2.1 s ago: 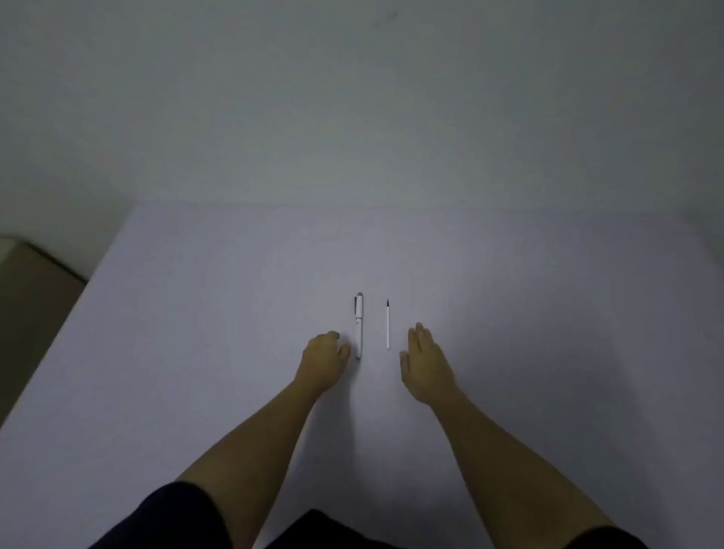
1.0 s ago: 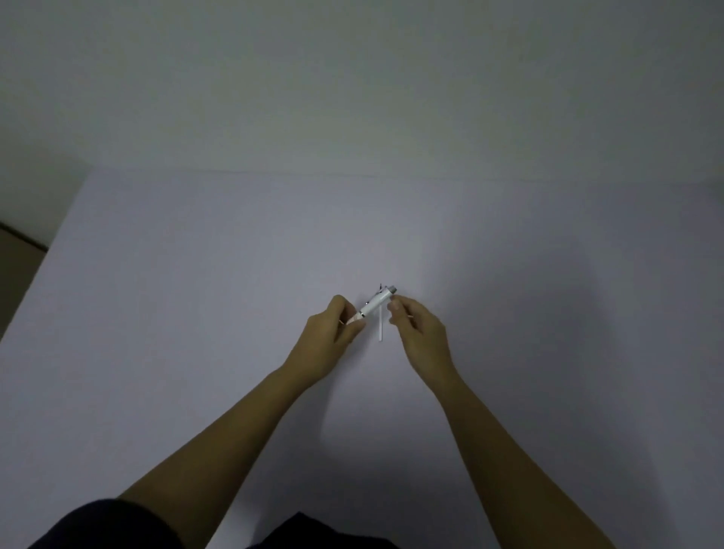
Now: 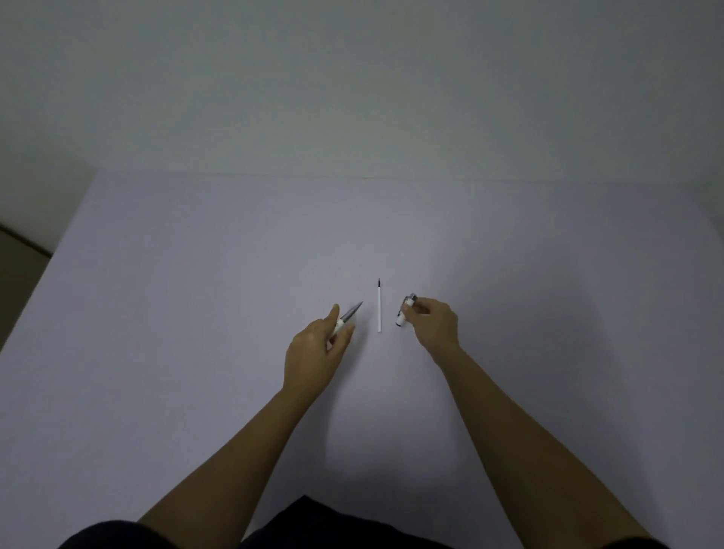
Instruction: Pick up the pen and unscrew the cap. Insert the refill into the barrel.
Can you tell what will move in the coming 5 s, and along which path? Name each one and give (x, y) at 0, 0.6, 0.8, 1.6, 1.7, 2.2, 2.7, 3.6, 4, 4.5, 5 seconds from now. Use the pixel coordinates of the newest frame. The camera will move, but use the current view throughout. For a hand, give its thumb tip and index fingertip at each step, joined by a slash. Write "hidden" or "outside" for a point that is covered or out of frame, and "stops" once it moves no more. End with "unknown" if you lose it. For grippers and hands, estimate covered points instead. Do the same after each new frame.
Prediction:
white pen barrel: (337, 328) (340, 315) (339, 316) (365, 322) (367, 321) (371, 325) (376, 326) (381, 331) (384, 327) (378, 313) (359, 302)
silver pen tip section: (353, 310) (352, 297) (360, 298) (385, 320) (387, 321) (400, 320) (399, 324) (401, 330) (404, 324) (427, 281) (429, 290)
black and yellow refill: hidden hidden hidden hidden hidden hidden hidden hidden hidden (399, 298) (377, 284)
left hand: (346, 322)/(335, 299) (340, 311)/(342, 299) (343, 312)/(343, 324) (361, 320)/(359, 325) (362, 321)/(362, 322) (367, 322)/(366, 325) (371, 325)/(369, 329) (378, 329)/(373, 334) (377, 324)/(372, 332) (371, 313)/(375, 323) (352, 300)/(366, 312)
right hand: (404, 306)/(407, 305) (405, 307)/(413, 309) (404, 286)/(400, 291) (381, 315)/(384, 320) (383, 323)/(385, 320) (388, 328)/(388, 312) (393, 313)/(401, 320) (401, 330)/(409, 332) (404, 315)/(410, 327) (427, 281)/(431, 264) (428, 291)/(427, 284)

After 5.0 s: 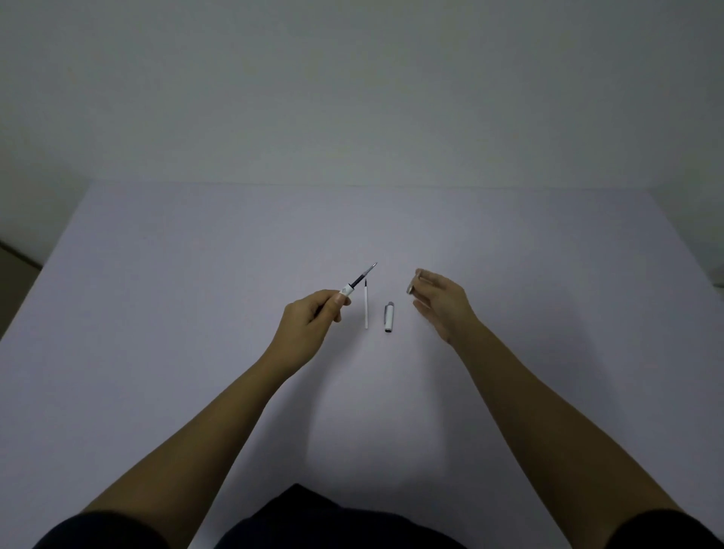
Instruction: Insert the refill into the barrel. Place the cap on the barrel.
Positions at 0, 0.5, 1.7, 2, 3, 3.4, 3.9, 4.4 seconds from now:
white pen barrel: (344, 293) (347, 283) (316, 285) (321, 274) (314, 272) (310, 273) (334, 279) (337, 281)
silver pen tip section: (413, 284) (399, 314) stops
white refill with black tip: (366, 304) (366, 304) (366, 304) (366, 304) (363, 302) (344, 282) (360, 249) (369, 248)
black and yellow refill: (362, 276) (361, 266) (374, 288) (376, 291) hidden hidden (375, 298) (375, 298)
left hand: (337, 292)/(351, 304) (339, 284)/(351, 293) (312, 285)/(319, 296) (314, 275)/(322, 282) (307, 274)/(315, 281) (305, 275)/(311, 283) (331, 280)/(336, 286) (333, 282)/(338, 287)
right hand: (412, 285)/(412, 279) (396, 319)/(403, 315) (371, 267)/(377, 269) (371, 274)/(379, 277) (366, 288)/(369, 284) (347, 266)/(351, 262) (371, 235)/(374, 232) (382, 232)/(387, 229)

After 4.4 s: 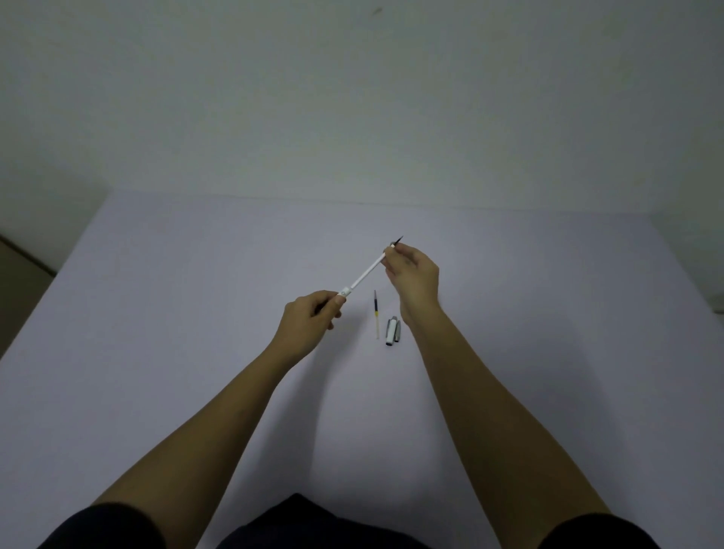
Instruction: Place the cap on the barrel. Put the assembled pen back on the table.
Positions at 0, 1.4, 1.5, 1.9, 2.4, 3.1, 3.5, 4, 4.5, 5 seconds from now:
white pen barrel: (343, 294) (343, 277) (342, 280) (340, 287) (339, 301) (345, 306) (345, 304) (353, 304) (350, 304) (348, 300)
silver pen tip section: (398, 331) (398, 331) (398, 331) (406, 329) (399, 295) (394, 291) (385, 294) (374, 300) (371, 300) (377, 293)
white refill with black tip: (374, 264) (362, 262) (360, 266) (359, 272) (362, 289) (369, 299) (366, 298) hidden hidden hidden
left hand: (339, 294)/(344, 300) (338, 284)/(342, 282) (337, 286)/(341, 284) (337, 292)/(340, 292) (337, 304)/(343, 298) (342, 308)/(351, 301) stops
right hand: (386, 250)/(390, 247) (404, 317)/(407, 316) (402, 326)/(407, 326) (402, 336)/(411, 329) (404, 294)/(404, 293) (399, 290)/(399, 287) (383, 297)/(384, 291) (375, 287)/(381, 297) (375, 287)/(377, 299) (373, 295)/(376, 296)

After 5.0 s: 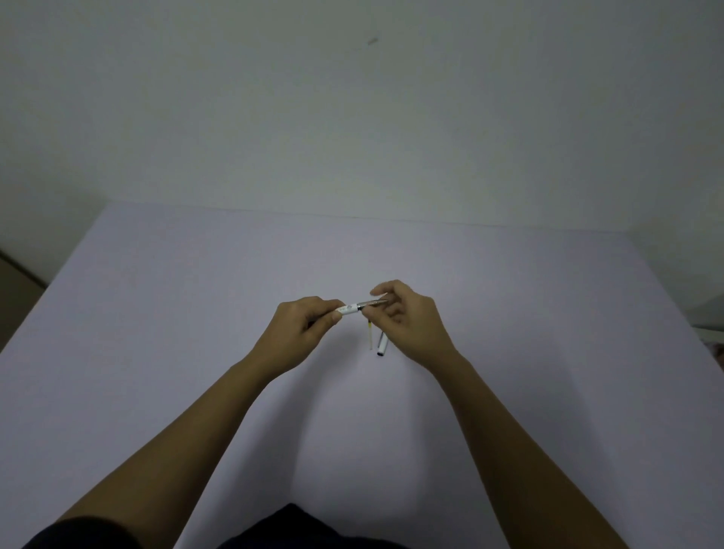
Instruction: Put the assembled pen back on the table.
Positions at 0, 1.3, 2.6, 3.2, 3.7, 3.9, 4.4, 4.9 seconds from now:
white pen barrel: (345, 309) (350, 310) (345, 299) (341, 296) (341, 296) (340, 299) (349, 305) (342, 325)
white pen cap with clip: (382, 344) (382, 344) (382, 344) (389, 338) (398, 284) (393, 286) (375, 296) (348, 305)
silver pen tip section: (372, 302) (377, 306) (369, 293) (365, 287) (365, 288) (363, 291) hidden hidden
left hand: (337, 311)/(350, 305) (341, 308)/(353, 303) (338, 302)/(344, 294) (336, 298)/(342, 291) (335, 298)/(342, 291) (333, 300)/(341, 293) (341, 308)/(345, 307) (342, 327)/(334, 343)
right hand: (369, 305)/(372, 305) (371, 307)/(372, 306) (392, 275)/(384, 292) (389, 333)/(396, 330) (404, 284)/(404, 279) (400, 286)/(398, 280) (379, 294)/(374, 292) (384, 313)/(386, 307)

